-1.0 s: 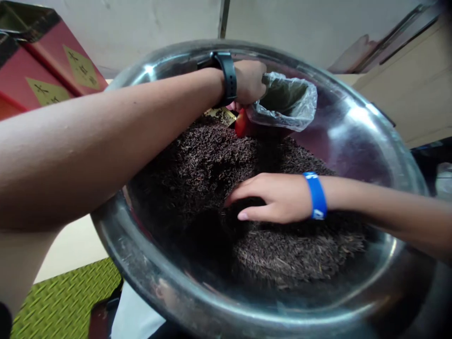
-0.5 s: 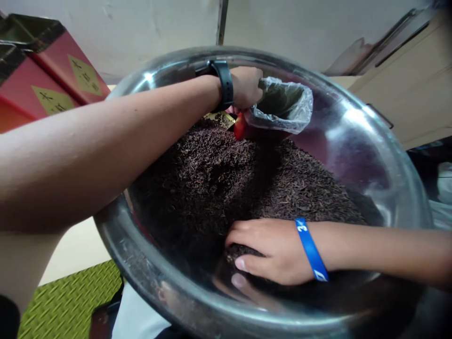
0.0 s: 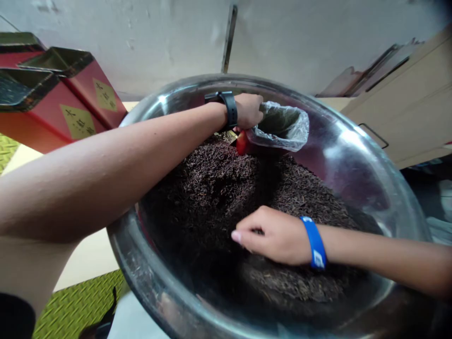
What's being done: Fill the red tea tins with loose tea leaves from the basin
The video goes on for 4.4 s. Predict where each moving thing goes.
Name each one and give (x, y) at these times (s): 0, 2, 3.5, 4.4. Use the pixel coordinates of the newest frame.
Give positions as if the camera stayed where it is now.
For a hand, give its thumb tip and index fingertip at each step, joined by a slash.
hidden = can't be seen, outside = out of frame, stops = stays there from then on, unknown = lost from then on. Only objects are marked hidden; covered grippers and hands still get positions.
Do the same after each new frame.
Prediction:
red tea tin: (270, 141) (254, 147) (270, 142) hidden
clear plastic liner bag: (280, 127) (261, 142) (282, 127) hidden
left hand: (261, 115)/(258, 114) (270, 124)/(266, 120) (262, 114)/(259, 114) unknown
right hand: (232, 241)/(255, 255) (270, 130)/(261, 131) (257, 174)/(258, 168) (282, 118)/(277, 108)

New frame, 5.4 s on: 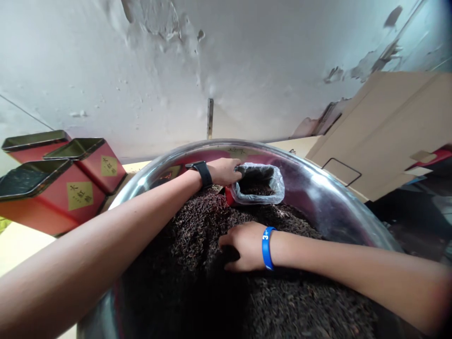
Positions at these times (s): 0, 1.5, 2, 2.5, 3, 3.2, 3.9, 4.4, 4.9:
red tea tin: (253, 196) (253, 195) (248, 187) (252, 196) (251, 195) (248, 198) (247, 196) (253, 195) hidden
clear plastic liner bag: (258, 185) (258, 184) (259, 179) (258, 184) (258, 183) (250, 191) (252, 184) (258, 183) hidden
right hand: (227, 270)/(225, 251) (232, 257)/(219, 244) (233, 225)/(232, 220) (230, 259)/(222, 247) (238, 277)/(238, 258) (238, 191)/(235, 184) (260, 187)/(246, 189) (251, 312)/(228, 263) (247, 178)/(249, 176)

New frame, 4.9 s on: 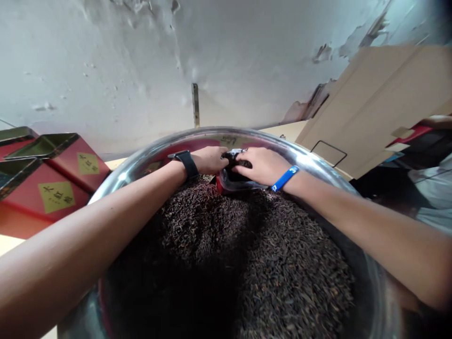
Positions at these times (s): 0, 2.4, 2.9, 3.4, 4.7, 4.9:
right hand: (233, 164)/(236, 163) (240, 169)/(233, 159) (235, 180)/(230, 162) (236, 169)/(231, 159) (233, 194)/(229, 176) (236, 195)/(228, 176)

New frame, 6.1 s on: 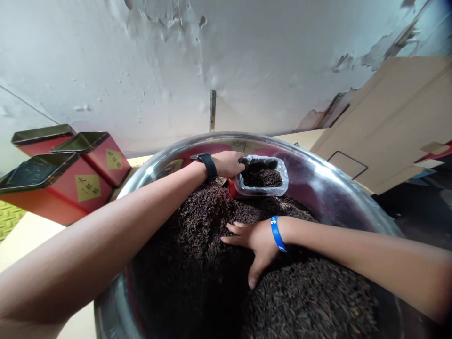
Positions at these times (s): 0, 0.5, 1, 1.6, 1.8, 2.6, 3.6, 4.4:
right hand: (259, 295)/(222, 236) (257, 292)/(225, 246) (232, 248)/(216, 214) (221, 246)/(222, 250) (219, 243)/(218, 246) (220, 234)/(214, 228) (226, 250)/(219, 238) (222, 244)/(221, 232)

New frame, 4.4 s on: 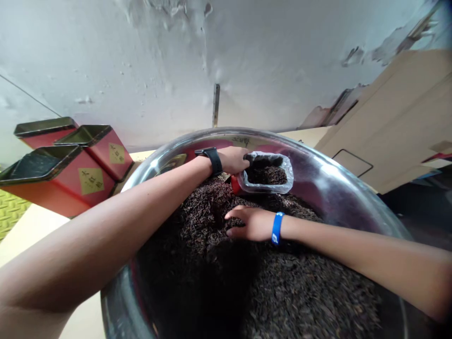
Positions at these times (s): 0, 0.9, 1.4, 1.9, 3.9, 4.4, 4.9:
red tea tin: (261, 186) (254, 185) (256, 185) (257, 183) (253, 177) stops
clear plastic liner bag: (266, 173) (260, 175) (262, 174) (265, 169) (260, 158) (261, 154) (264, 151)
left hand: (247, 164)/(246, 164) (247, 162)/(246, 162) (248, 161)/(245, 159) (248, 157)/(244, 157) (245, 147)/(245, 152) (243, 134)/(244, 137) (245, 129)/(247, 129)
right hand: (225, 240)/(224, 228) (265, 161)/(255, 158) (268, 166)/(259, 166) (249, 288)/(233, 240) (271, 150)/(276, 158) (275, 151)/(278, 154) (287, 139)/(283, 128)

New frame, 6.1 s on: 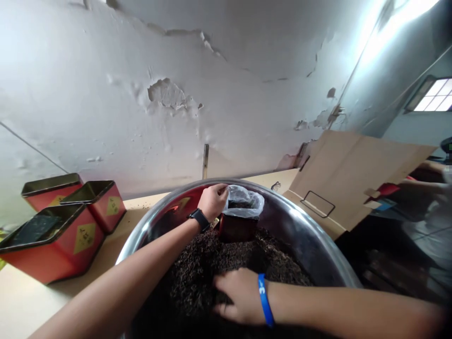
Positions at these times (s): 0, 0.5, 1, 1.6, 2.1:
left hand: (229, 190)/(232, 188) (224, 185)/(228, 185) (223, 184)/(228, 184) (220, 190)/(216, 179) (258, 202)/(255, 202)
right hand: (215, 320)/(215, 295) (237, 184)/(233, 181) (263, 186)/(262, 187) (262, 188)/(263, 184) (253, 190)/(245, 181)

